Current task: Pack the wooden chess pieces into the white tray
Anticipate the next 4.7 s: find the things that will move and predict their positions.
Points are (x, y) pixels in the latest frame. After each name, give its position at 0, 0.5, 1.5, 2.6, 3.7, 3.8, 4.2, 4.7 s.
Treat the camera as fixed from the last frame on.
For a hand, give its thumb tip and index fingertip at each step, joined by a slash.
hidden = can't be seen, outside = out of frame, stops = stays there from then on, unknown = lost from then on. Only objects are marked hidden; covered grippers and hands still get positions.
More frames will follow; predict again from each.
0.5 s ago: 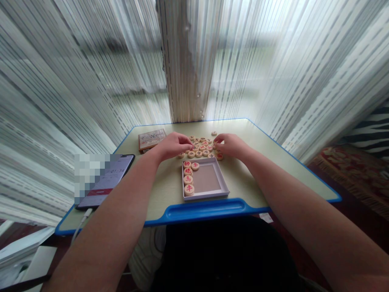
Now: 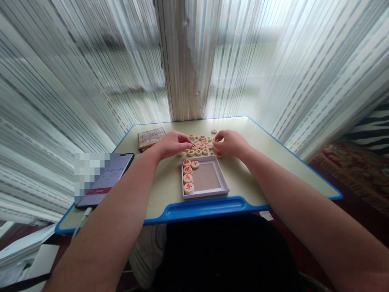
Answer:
round wooden chess piece with red character: (215, 144) (197, 160) (195, 161) stops
left hand: (193, 147)/(192, 147) (192, 146)/(192, 147) (191, 146)/(191, 147) (186, 149)/(191, 149) (190, 147)/(193, 146) (194, 144)/(195, 143) (201, 145)/(201, 136) (202, 141)/(197, 135)
right hand: (215, 143)/(215, 142) (196, 165)/(195, 161) (201, 164)/(195, 162) (206, 146)/(205, 146) (204, 142)/(202, 139) (201, 142)/(201, 139) (201, 139)/(201, 131) (200, 138)/(200, 135)

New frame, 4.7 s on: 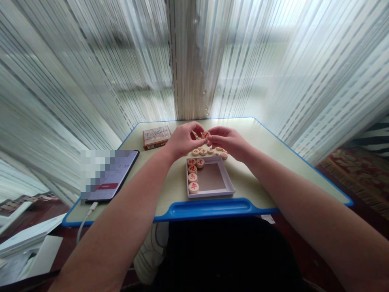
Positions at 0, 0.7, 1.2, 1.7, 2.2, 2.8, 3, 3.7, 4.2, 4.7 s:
round wooden chess piece with red character: (205, 135) (208, 143) (208, 177) (206, 175) (202, 172) stops
left hand: (208, 141)/(203, 135) (201, 147)/(206, 145) (199, 146)/(202, 146) (198, 146)/(202, 147) (196, 147)/(201, 148) (195, 147)/(200, 148) (196, 147)/(200, 148) (195, 146)/(199, 148) (196, 148)/(200, 151) (200, 146)/(208, 147)
right hand: (207, 138)/(206, 135) (210, 148)/(210, 144) (210, 176)/(207, 174) (209, 178)/(209, 174) (206, 172)/(206, 170) (206, 173)/(207, 170) (207, 170)/(208, 169) (202, 159)/(207, 160) (223, 151)/(223, 151) (224, 158)/(222, 156)

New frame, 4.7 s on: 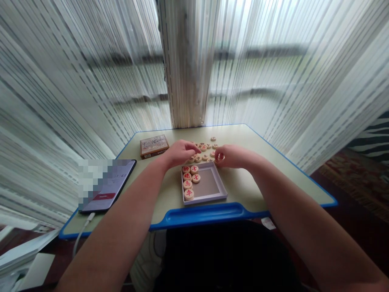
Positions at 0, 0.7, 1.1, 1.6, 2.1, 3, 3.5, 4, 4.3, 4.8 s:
round wooden chess piece with red character: (219, 161) (209, 172) (208, 174) (204, 176) (196, 179) stops
round wooden chess piece with red character: hidden hidden hidden hidden hidden hidden hidden (194, 148) (200, 148) (203, 149)
left hand: (194, 154)/(201, 154) (185, 155)/(191, 155) (187, 157)/(191, 158) (187, 156)/(191, 156) (188, 156)/(191, 156) (187, 156)/(191, 156) (187, 155)/(191, 154) (195, 154)/(197, 147) (201, 154)/(201, 148) (203, 151)/(199, 152)
right hand: (217, 164)/(216, 162) (213, 174)/(208, 173) (211, 176)/(207, 177) (209, 177)/(203, 176) (201, 181)/(195, 183) (208, 175)/(202, 174) (205, 174)/(203, 175) (206, 157)/(204, 156) (203, 156)/(200, 152) (202, 151)/(206, 151)

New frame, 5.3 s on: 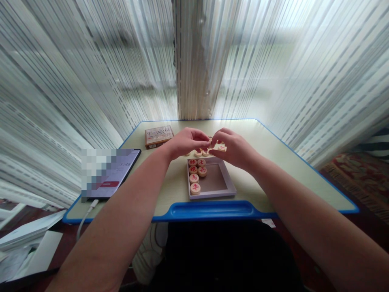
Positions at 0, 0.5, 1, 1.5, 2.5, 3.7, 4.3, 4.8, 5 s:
round wooden chess piece with red character: (210, 144) (211, 145) (216, 177) (212, 180) (205, 181) stops
left hand: (213, 146)/(212, 143) (208, 144)/(211, 145) (203, 150)/(206, 151) (203, 150)/(204, 151) (201, 151)/(204, 153) (200, 150)/(204, 153) (201, 150)/(204, 152) (201, 148)/(205, 150) (202, 147)/(206, 149)
right hand: (211, 150)/(212, 147) (213, 151)/(212, 144) (220, 181)/(217, 175) (218, 179)/(215, 178) (210, 180)/(214, 176) (205, 171)/(209, 170) (210, 160)/(208, 162) (227, 150)/(221, 148) (219, 147)/(217, 145)

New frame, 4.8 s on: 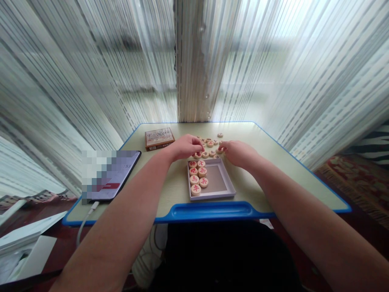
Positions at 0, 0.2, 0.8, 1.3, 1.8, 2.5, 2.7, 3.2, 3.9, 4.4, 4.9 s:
round wooden chess piece with red character: hidden (218, 148) (209, 140) (210, 141) (209, 140) (211, 141) (211, 149) (205, 178) stops
left hand: (201, 150)/(204, 152) (201, 149)/(205, 151) (210, 139)/(208, 142) (211, 140)/(209, 138) (211, 146)/(209, 139) (212, 142)/(210, 141) (211, 142)/(210, 144) (209, 141)/(206, 144) (196, 143)/(198, 145) (190, 141)/(197, 140) (189, 142)/(198, 140)
right hand: (226, 152)/(220, 150) (218, 149)/(216, 147) (212, 144)/(209, 143) (213, 142)/(209, 139) (211, 140)/(210, 139) (211, 145)/(210, 140) (212, 153)/(212, 149) (209, 181)/(205, 176) (207, 181)/(203, 177) (208, 184)/(203, 182) (208, 182)/(205, 178)

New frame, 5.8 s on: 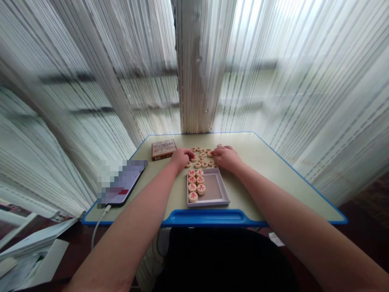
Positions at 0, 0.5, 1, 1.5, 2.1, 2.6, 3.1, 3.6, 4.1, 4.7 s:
left hand: (186, 157)/(195, 156) (195, 159)/(197, 159) (194, 159)/(197, 161) (196, 162)/(193, 161) (191, 155)/(191, 150) (192, 155)/(187, 155) (188, 154)/(182, 164) (191, 166)/(185, 159) (190, 170)/(187, 162) (190, 163)/(186, 156)
right hand: (215, 154)/(210, 153) (211, 156)/(211, 156) (211, 156)/(210, 156) (210, 157)/(211, 156) (209, 159)/(208, 157) (211, 154)/(208, 157) (224, 155)/(225, 156) (218, 163)/(213, 161) (215, 169)/(212, 167) (214, 168)/(210, 168)

